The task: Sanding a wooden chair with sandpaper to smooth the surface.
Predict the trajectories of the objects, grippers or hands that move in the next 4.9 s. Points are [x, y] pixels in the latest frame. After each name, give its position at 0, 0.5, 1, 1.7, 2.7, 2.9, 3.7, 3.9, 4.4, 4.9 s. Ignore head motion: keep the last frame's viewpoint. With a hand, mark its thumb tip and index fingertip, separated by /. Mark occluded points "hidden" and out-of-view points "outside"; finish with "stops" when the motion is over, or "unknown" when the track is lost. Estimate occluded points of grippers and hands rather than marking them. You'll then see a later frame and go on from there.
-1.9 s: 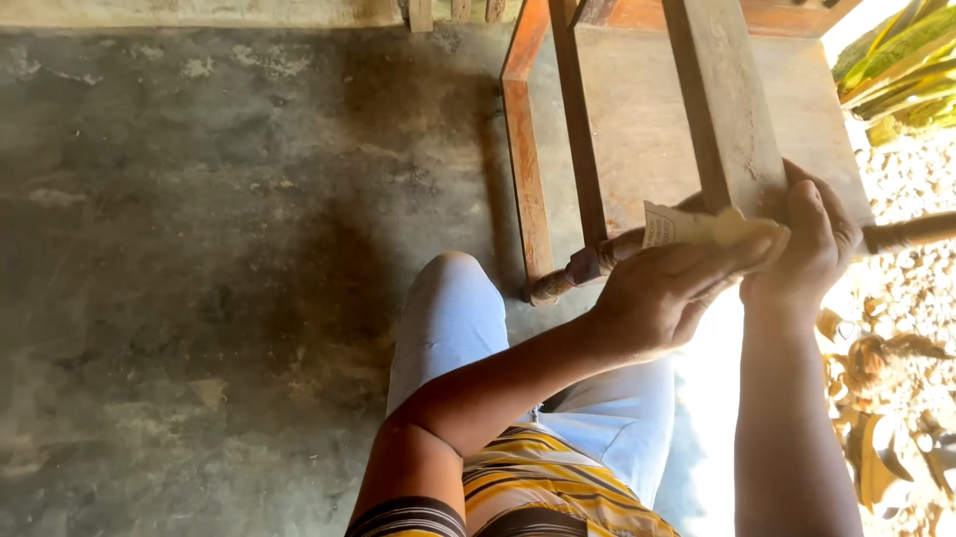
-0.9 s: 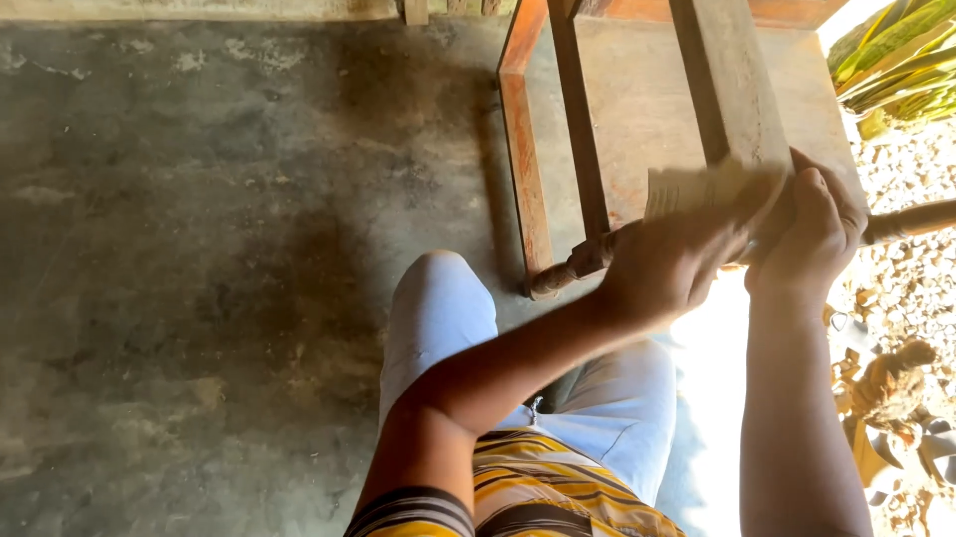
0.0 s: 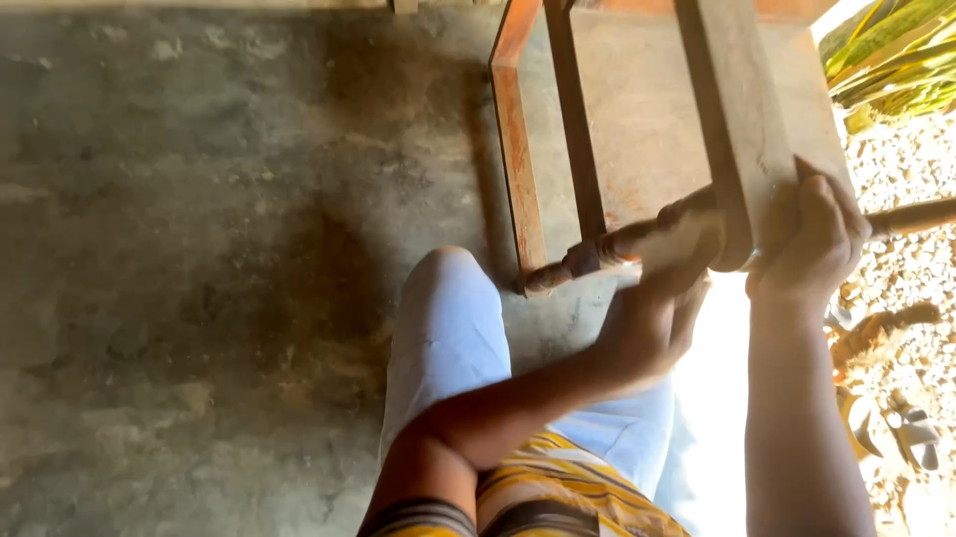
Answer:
piece of sandpaper: [680, 239] [671, 234] [677, 255] [692, 250] [689, 161] [673, 167] [652, 78] [672, 89] [682, 192] outside
left hand: [707, 281]/[718, 231] [701, 283]/[708, 232] [702, 297]/[711, 250] [705, 282]/[724, 264] [719, 214]/[738, 163] [707, 220]/[733, 194] [668, 119]/[713, 62] [680, 131]/[700, 60] [713, 220]/[727, 161] [701, 31]/outside
right hand: [815, 189]/[786, 159] [811, 190]/[783, 160] [811, 189]/[784, 157] [806, 183]/[782, 157] [796, 185]/[774, 153] [796, 186]/[771, 154] [789, 187]/[766, 152] [792, 189]/[766, 155] [797, 192]/[772, 158] [739, 192]/[712, 162]

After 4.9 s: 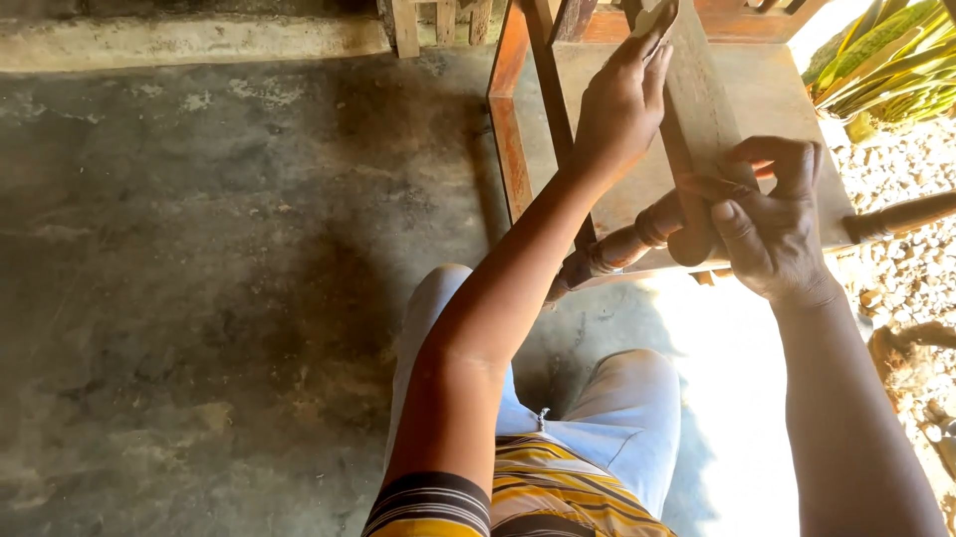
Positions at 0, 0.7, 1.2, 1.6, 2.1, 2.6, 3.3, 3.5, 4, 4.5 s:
piece of sandpaper: [651, 22] [653, 220] [657, 225] [651, 268] [650, 178] [631, 38] outside outside outside outside
left hand: [672, 56]/[671, 7] [677, 247]/[685, 194] [683, 267]/[691, 217] [665, 296]/[681, 256] [699, 190]/[691, 135] [659, 58]/[649, 11] outside outside outside outside
right hand: [715, 203]/[690, 176] [745, 203]/[781, 140] [759, 197]/[742, 156] [767, 199]/[743, 151] [763, 200]/[748, 162] [743, 202]/[728, 155] [748, 189]/[740, 153] [740, 171]/[717, 144] [757, 135]/[730, 136] [766, 170]/[743, 164]

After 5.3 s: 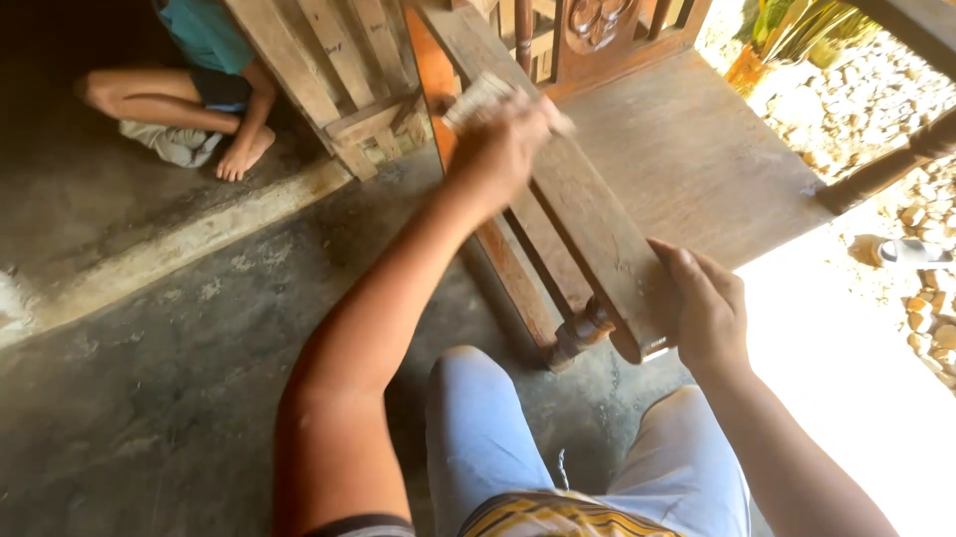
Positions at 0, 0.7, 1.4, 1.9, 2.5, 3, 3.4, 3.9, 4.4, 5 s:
piece of sandpaper: [485, 101] [566, 220] [681, 337] [715, 239] [668, 314] [630, 263] [669, 288] [708, 264] [669, 268] [722, 354]
left hand: [551, 146]/[568, 131] [616, 260]/[639, 248] [715, 388]/[735, 391] [666, 235]/[657, 191] [640, 154]/[626, 137] [627, 142]/[593, 169] [658, 160]/[619, 184] [661, 170]/[625, 187] [664, 166]/[626, 187] [668, 161]/[631, 188]
right hand: [677, 251]/[645, 241] [716, 260]/[639, 245] [726, 336]/[802, 214] [773, 272]/[748, 229] [654, 362]/[653, 323] [621, 326]/[617, 281] [644, 362]/[655, 304] [650, 318]/[670, 270] [658, 318]/[652, 273] [658, 371]/[710, 367]

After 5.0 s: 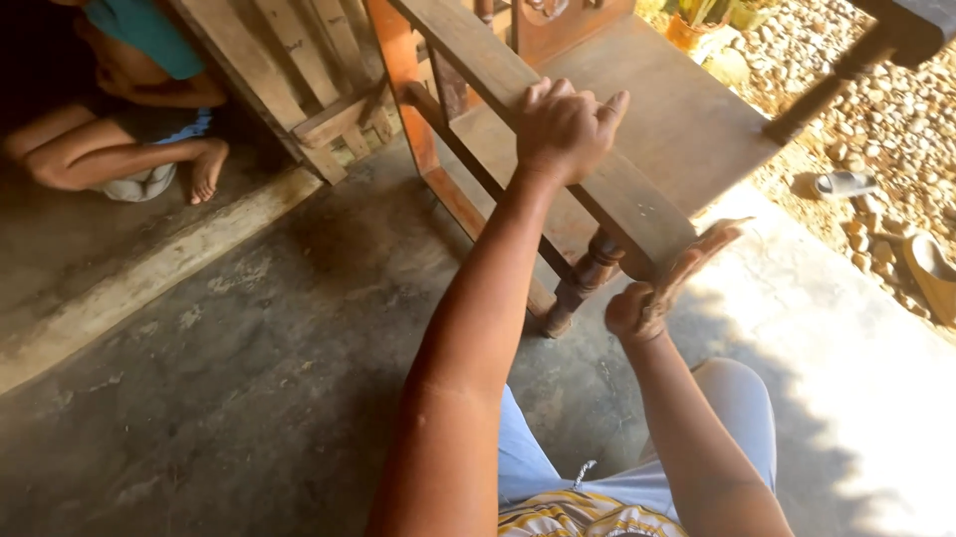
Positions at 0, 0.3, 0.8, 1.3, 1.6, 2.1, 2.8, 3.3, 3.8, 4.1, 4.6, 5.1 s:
piece of sandpaper: [699, 251] [646, 279] [690, 254] [683, 196] [685, 185] [657, 261] [629, 167] [536, 132] [615, 166] [656, 153] [611, 133] [495, 22]
left hand: [620, 89]/[591, 128] [621, 84]/[591, 126] [616, 90]/[588, 128] [615, 88]/[586, 124] [613, 87]/[586, 120] [614, 68]/[585, 113] [596, 47]/[608, 69] [493, 81]/[478, 25] [667, 270]/[655, 233] [658, 235]/[658, 215] [558, 198]/[556, 170] [629, 181]/[577, 134]
right hand: [646, 284]/[691, 262] [601, 295]/[606, 274] [688, 280]/[719, 234] [650, 263]/[664, 209] [644, 257]/[649, 197] [626, 284]/[631, 252] [618, 229]/[607, 176] [560, 160]/[527, 121] [636, 208]/[597, 177] [691, 193]/[655, 163] [646, 168]/[611, 135] [521, 62]/[494, 42]

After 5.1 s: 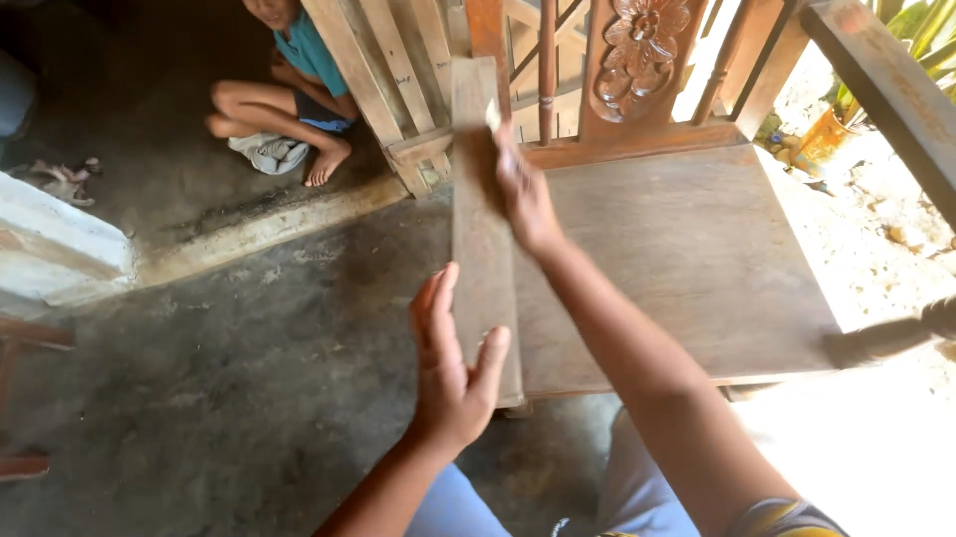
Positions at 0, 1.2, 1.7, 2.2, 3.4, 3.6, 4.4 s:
piece of sandpaper: [494, 119] [501, 146] [490, 109] [482, 66] [589, 195] [557, 167] [485, 102]
left hand: [499, 329]/[454, 268] [546, 282]/[478, 227] [543, 282]/[472, 221] [540, 282]/[469, 220] [562, 174]/[577, 178] [543, 159]/[553, 140] [522, 212]/[489, 144]
right hand: [503, 163]/[499, 134] [498, 181]/[500, 146] [492, 129]/[486, 112] [484, 90]/[482, 76] [572, 229]/[566, 208] [537, 178]/[529, 177] [483, 109]/[476, 64]

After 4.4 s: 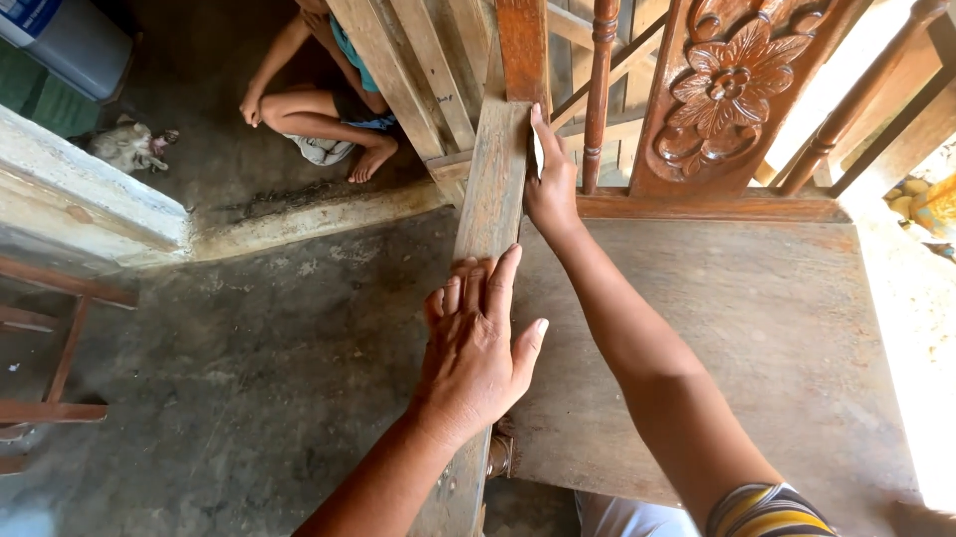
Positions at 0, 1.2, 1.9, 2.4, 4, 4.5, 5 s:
piece of sandpaper: [536, 152] [539, 149] [534, 166] [549, 128] [684, 259] [693, 280] [701, 264]
left hand: [541, 324]/[514, 240] [546, 329]/[517, 261] [545, 326]/[515, 260] [546, 313]/[515, 250] [556, 414]/[515, 333] [573, 365]/[530, 298] [579, 367]/[535, 298]
right hand: [533, 160]/[531, 110] [529, 157]/[532, 114] [526, 156]/[527, 131] [545, 129]/[548, 101] [706, 224]/[666, 205] [694, 262]/[667, 256] [703, 282]/[690, 255]

